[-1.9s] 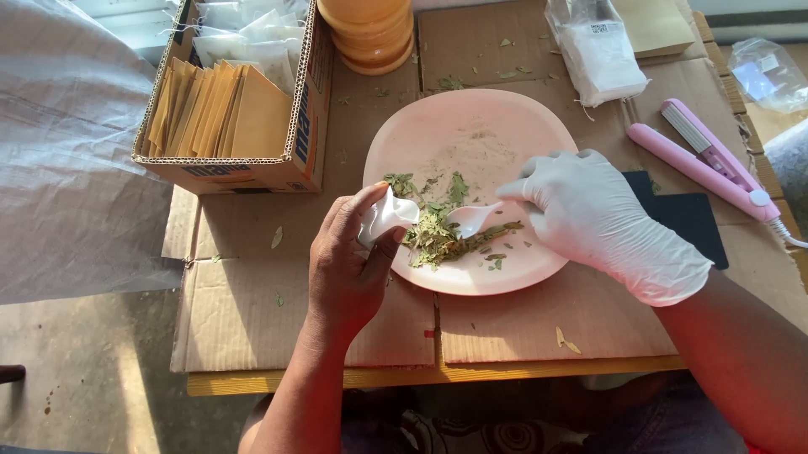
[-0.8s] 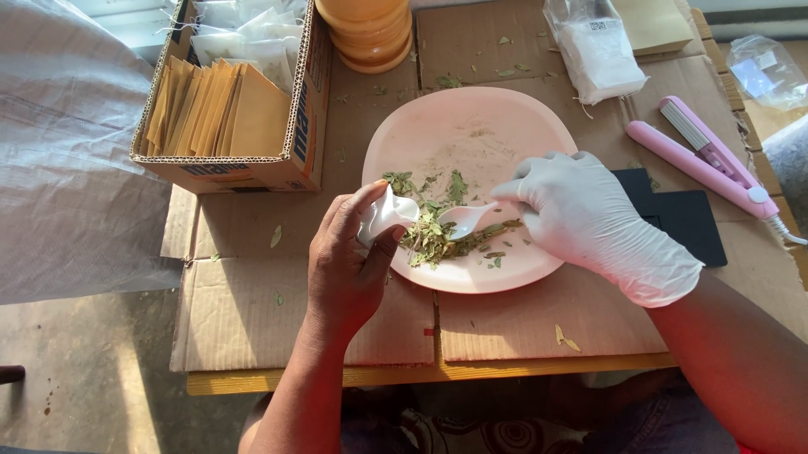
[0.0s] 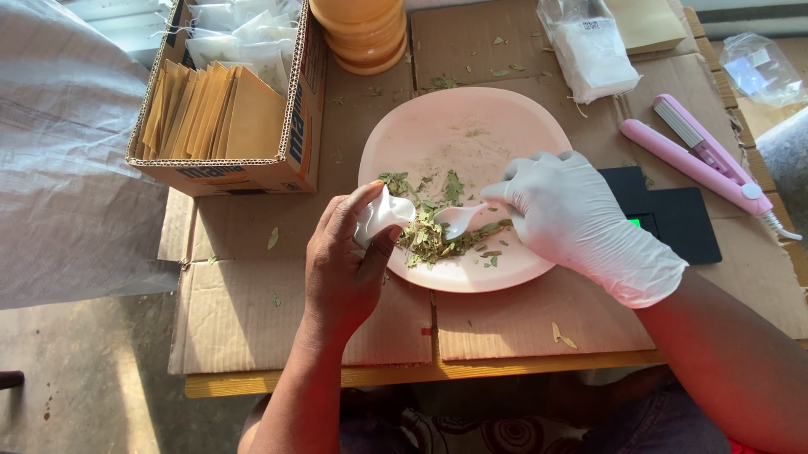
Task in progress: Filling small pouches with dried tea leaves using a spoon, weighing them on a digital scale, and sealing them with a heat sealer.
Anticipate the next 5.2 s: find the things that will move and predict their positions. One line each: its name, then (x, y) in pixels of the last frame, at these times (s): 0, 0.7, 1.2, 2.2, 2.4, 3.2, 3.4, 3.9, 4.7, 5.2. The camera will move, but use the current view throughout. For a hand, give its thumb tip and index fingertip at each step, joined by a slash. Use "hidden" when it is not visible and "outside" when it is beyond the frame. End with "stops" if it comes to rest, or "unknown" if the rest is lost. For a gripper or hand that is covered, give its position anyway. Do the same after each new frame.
white plastic spoon: (473, 211) (477, 210) (490, 203) (476, 191) (459, 195) (488, 200) (480, 206) stops
small white tea pouch: (383, 216) (384, 215) (392, 217) (429, 228) (429, 244) (432, 224) (437, 231) (442, 213) (540, 215) (660, 160)
left hand: (396, 225)/(377, 183) (396, 224)/(379, 184) (402, 228)/(387, 188) (430, 242)/(418, 198) (412, 234)/(411, 195) (403, 230)/(381, 200) (409, 230)/(386, 200) (417, 231)/(399, 209) (434, 247)/(425, 215) (429, 241)/(424, 219)
right hand: (508, 201)/(490, 205) (511, 200)/(488, 200) (527, 194)/(503, 189) (551, 163)/(511, 175) (506, 144)/(528, 192) (518, 205)/(502, 190) (506, 205)/(489, 168) (478, 231)/(465, 193) (570, 198)/(568, 183) (702, 142)/(685, 109)

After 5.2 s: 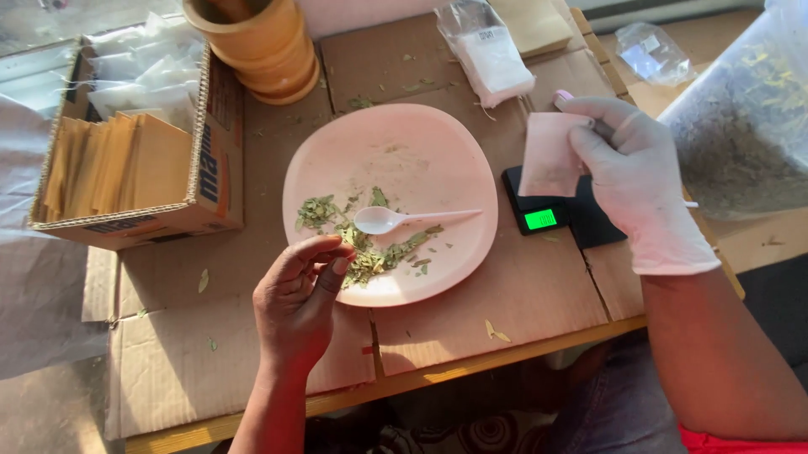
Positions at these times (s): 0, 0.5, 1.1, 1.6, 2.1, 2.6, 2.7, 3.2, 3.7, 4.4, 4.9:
small white tea pouch: (552, 154) (536, 166) (533, 169) stops
left hand: (346, 263)/(338, 242) (351, 266)/(349, 248) (350, 267)/(348, 249) (351, 267)/(348, 251) (352, 267)/(351, 251) (353, 268)/(352, 253) (353, 269)/(352, 253) (355, 268)/(354, 253) (357, 269)/(355, 252) (358, 269)/(358, 254) (363, 263)/(363, 251)
right hand: (580, 134)/(561, 106) (558, 140)/(530, 124) (566, 108)/(558, 104) (611, 119)/(605, 89) (607, 122)/(601, 91) (603, 121)/(598, 92) (603, 122)/(597, 95) (603, 122)/(596, 96) (599, 124)/(592, 99) (552, 143)/(535, 122) (555, 139)/(540, 113)

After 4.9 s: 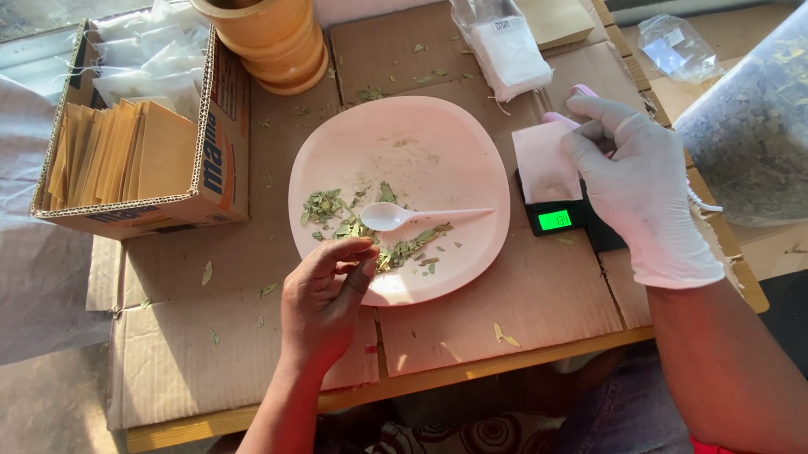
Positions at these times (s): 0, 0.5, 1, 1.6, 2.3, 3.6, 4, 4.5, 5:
white plastic spoon: (419, 213) (419, 213) (419, 213) (432, 200) (434, 213) (436, 234) (438, 237) (433, 240) (436, 233)
small white tea pouch: (547, 163) (432, 224) (383, 240) (371, 250) (377, 252) (397, 238) (400, 242) (393, 242) (385, 239)
left hand: (371, 261)/(371, 248) (445, 267)/(404, 196) (372, 247)/(367, 245) (347, 247)/(357, 250) (353, 251)/(360, 259) (385, 267)/(373, 221) (388, 265)/(377, 219) (379, 261)/(370, 216) (371, 260)/(360, 214)
right hand: (577, 137)/(562, 109) (459, 216)/(454, 180) (453, 217)/(444, 192) (469, 201)/(459, 195) (496, 216)/(466, 199) (473, 235)/(448, 224) (473, 241)/(444, 236) (464, 244)/(440, 240) (474, 236)/(448, 227)

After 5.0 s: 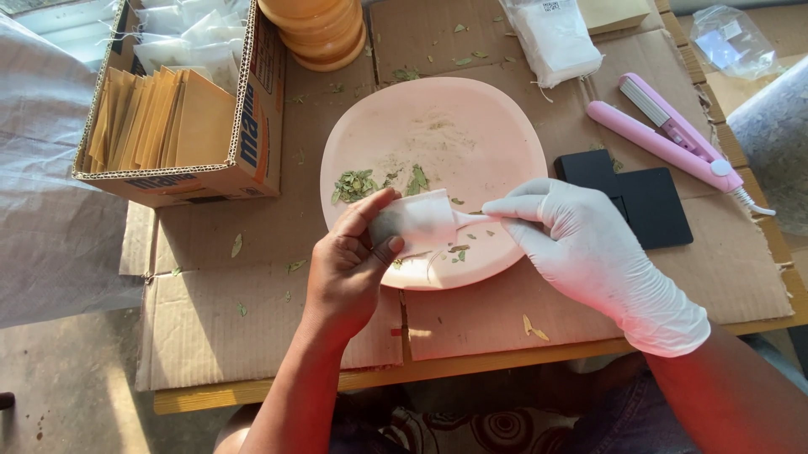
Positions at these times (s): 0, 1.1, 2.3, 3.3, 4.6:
white plastic spoon: (470, 218) (472, 194) (487, 197) stops
small white tea pouch: (414, 222) (389, 216) (600, 155) (591, 162) (591, 162)
left hand: (401, 242)/(392, 194) (370, 226)/(350, 198) (405, 250)/(408, 233) (407, 251)/(410, 235) (411, 255)/(415, 237)
right hand: (510, 223)/(482, 213) (480, 224)/(461, 197) (626, 129)/(612, 123) (712, 93)/(702, 76) (717, 91)/(706, 74)

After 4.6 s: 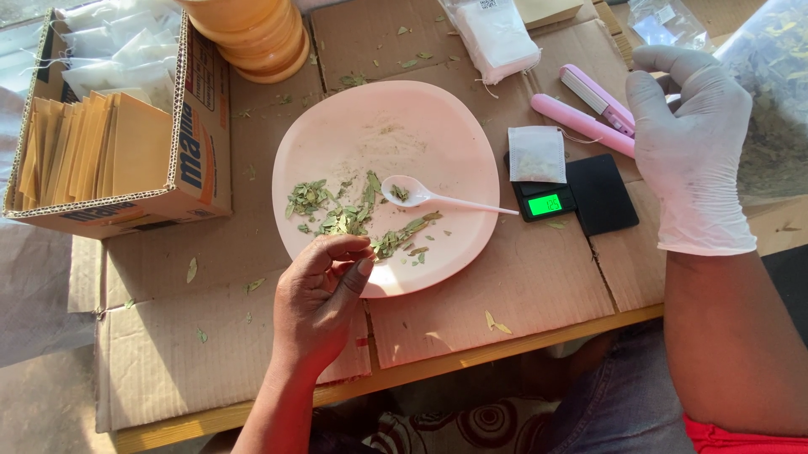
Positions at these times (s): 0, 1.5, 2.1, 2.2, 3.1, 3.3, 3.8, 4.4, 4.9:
small white tea pouch: (537, 154) (534, 154) (533, 133) (499, 144) (370, 244) (362, 245) (382, 256) (396, 260) (395, 262)
left hand: (365, 263)/(369, 245) (364, 262)/(366, 245) (371, 259)/(374, 240) (382, 257)/(377, 226) (356, 241)/(353, 242) (347, 239)/(353, 245) (360, 245)/(361, 260) (373, 247)/(365, 273) (374, 248)/(377, 262)
right hand: (641, 78)/(631, 62) (561, 129)/(549, 104) (555, 123)/(549, 84) (514, 146)/(518, 101) (455, 207)/(442, 182) (448, 210)/(439, 192) (487, 193)/(446, 185) (509, 189)/(439, 194) (486, 196)/(442, 197)

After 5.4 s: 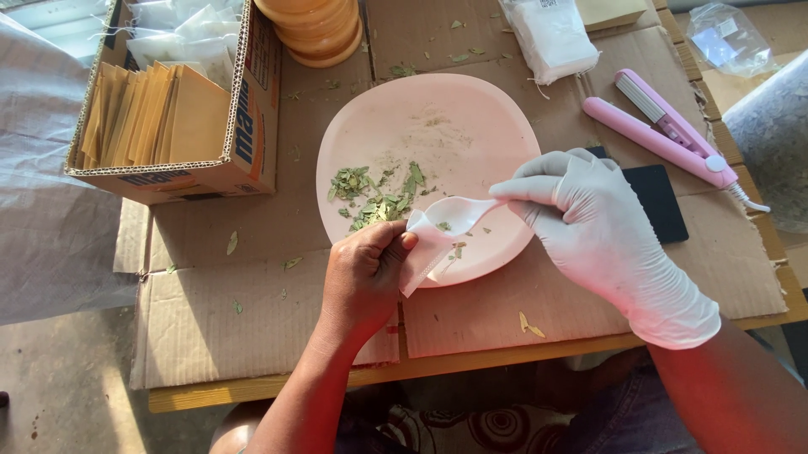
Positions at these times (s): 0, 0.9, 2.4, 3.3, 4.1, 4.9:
white plastic spoon: (484, 206) (470, 194) (487, 196) stops
small white tea pouch: (423, 253) (408, 230) (596, 153) (583, 161) stops
left hand: (409, 234)/(411, 245) (387, 226)/(398, 208) (410, 247)/(414, 221) (402, 246)/(407, 220) (405, 247)/(410, 224) (405, 247)/(412, 224)
right hand: (516, 204)/(490, 195) (474, 227)/(462, 197) (618, 123)/(606, 123) (669, 103)/(661, 84) (669, 103)/(663, 85) (665, 105)/(654, 91)

